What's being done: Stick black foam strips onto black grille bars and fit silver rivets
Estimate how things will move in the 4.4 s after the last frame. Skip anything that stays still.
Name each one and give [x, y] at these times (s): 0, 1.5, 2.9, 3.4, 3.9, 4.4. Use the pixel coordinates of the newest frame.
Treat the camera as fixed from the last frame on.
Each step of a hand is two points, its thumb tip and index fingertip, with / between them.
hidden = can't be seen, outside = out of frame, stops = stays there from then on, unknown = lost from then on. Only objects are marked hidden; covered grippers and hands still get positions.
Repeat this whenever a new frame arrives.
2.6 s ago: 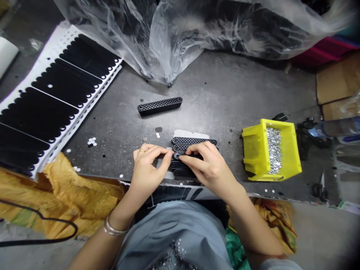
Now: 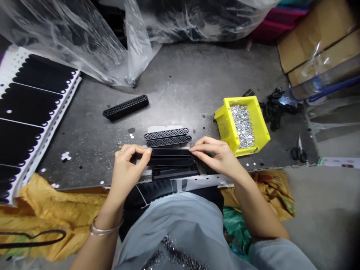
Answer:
black foam strip: hidden hidden [164, 144] [167, 142] [175, 138] [168, 142]
backing sheet of foam strips: [172, 186] [180, 184] [179, 187] [179, 187] [179, 187] [183, 187]
left hand: [149, 151]/[147, 158] [174, 182]/[185, 178] [147, 144]/[146, 151] [147, 144]/[144, 151] [171, 159]/[182, 147] [182, 182]/[185, 187]
right hand: [196, 152]/[189, 153] [199, 191]/[194, 194] [175, 143]/[169, 139] [187, 136]/[183, 138] [195, 176]/[192, 172] [199, 195]/[191, 191]

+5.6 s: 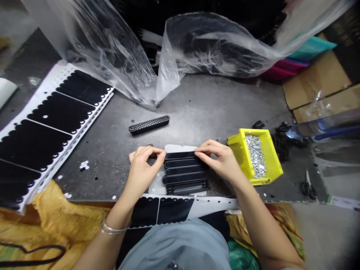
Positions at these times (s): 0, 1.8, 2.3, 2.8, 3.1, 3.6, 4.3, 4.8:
black grille bar: [149, 124] [149, 124] [149, 124] [149, 124] [149, 124] [149, 124] [178, 181] [176, 184]
black grille bar: hidden hidden hidden hidden hidden hidden [185, 155] [175, 171]
right hand: [197, 154]/[194, 154] [210, 180]/[205, 180] [155, 82]/[146, 73] [160, 119]/[158, 112] [152, 88]/[152, 80] [129, 93]/[127, 82] [203, 175]/[192, 175] [210, 172]/[206, 178]

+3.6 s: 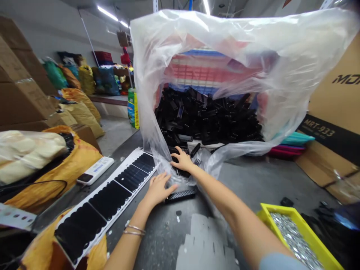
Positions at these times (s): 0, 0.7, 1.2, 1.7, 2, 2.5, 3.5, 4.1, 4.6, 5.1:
black grille bar: [181, 195] [212, 263] [209, 269] outside outside outside outside outside outside outside
black grille bar: hidden [215, 227] [207, 247] [210, 249] [209, 246] [211, 255] [218, 265] [221, 261] [223, 261] [220, 259]
black grille bar: hidden hidden [233, 244] [238, 248] [228, 236] [212, 239] [220, 253] [220, 249] [222, 249] [219, 248]
black grille bar: hidden hidden hidden [248, 236] [248, 236] [248, 236] [241, 235] [220, 238] [222, 238] [217, 237]
black grille bar: hidden [234, 217] [234, 217] [234, 217] [234, 217] [234, 217] [234, 217] [220, 201] [219, 229] [216, 227]
left hand: [177, 188]/[172, 177] [202, 266]/[202, 247] outside/[201, 223] [198, 245]/[202, 240] [199, 242]/[205, 235] [198, 249]/[202, 222] outside/[212, 242] outside/[204, 219] outside/[206, 219] outside
right hand: [170, 165]/[170, 158] [241, 264]/[226, 258] [246, 255]/[243, 263] outside/[250, 265] [240, 243]/[234, 245] outside [246, 250]/[243, 246] [227, 213]/[222, 208] [281, 232]/[269, 222] [299, 247]/[292, 246]

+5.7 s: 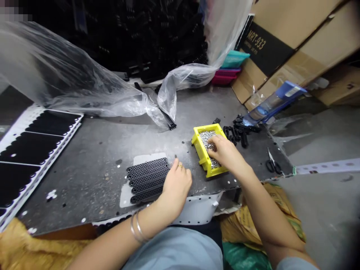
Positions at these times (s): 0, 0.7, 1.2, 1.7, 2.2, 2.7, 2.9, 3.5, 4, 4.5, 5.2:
pinch of silver rivets: [211, 146] [182, 163] [157, 177] stops
left hand: [185, 172]/[187, 175] [157, 193]/[145, 161] [138, 181]/[144, 175] [129, 175]/[134, 171] [134, 179]/[138, 171] [134, 181]/[140, 175] [129, 183]/[132, 177] [132, 188]/[136, 178] [133, 188]/[135, 179] [129, 189]/[134, 179] [128, 190]/[134, 179]
right hand: [212, 149]/[208, 146] [160, 169]/[155, 168] [158, 178]/[153, 176] [171, 163]/[167, 161] [173, 166]/[168, 161] [164, 165]/[163, 163] [158, 167]/[160, 168] [170, 176]/[168, 166] [165, 176]/[169, 172] [169, 175]/[169, 169] [171, 174]/[168, 166]

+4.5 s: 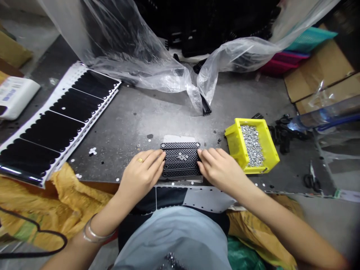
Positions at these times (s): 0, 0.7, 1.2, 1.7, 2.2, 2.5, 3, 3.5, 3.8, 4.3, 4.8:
left hand: [160, 163]/[166, 155] [158, 163]/[165, 154] [164, 159]/[168, 156] [162, 159]/[167, 155] [164, 162]/[167, 160] [164, 170]/[169, 163] [163, 169]/[169, 163] [166, 166]/[170, 164] [166, 165]/[169, 163] [167, 177]/[168, 161] [168, 177]/[169, 161]
right hand: [199, 160]/[199, 153] [202, 159]/[199, 150] [202, 158]/[198, 151] [203, 159]/[201, 158] [196, 174]/[203, 158] [188, 179]/[196, 164] [189, 170]/[178, 161] [207, 163]/[202, 161] [202, 158]/[200, 158] [206, 171]/[202, 165] [198, 169]/[197, 169]

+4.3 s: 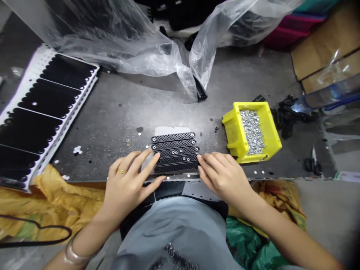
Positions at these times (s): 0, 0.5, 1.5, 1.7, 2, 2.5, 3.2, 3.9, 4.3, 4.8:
right hand: [201, 164]/[196, 158] [192, 163]/[191, 162] [175, 155]/[178, 154] [159, 160]/[163, 161] [157, 177]/[158, 167] [159, 174]/[158, 171] [162, 184]/[159, 172] [155, 190]/[155, 177] [157, 187]/[157, 180] [194, 180]/[185, 171]

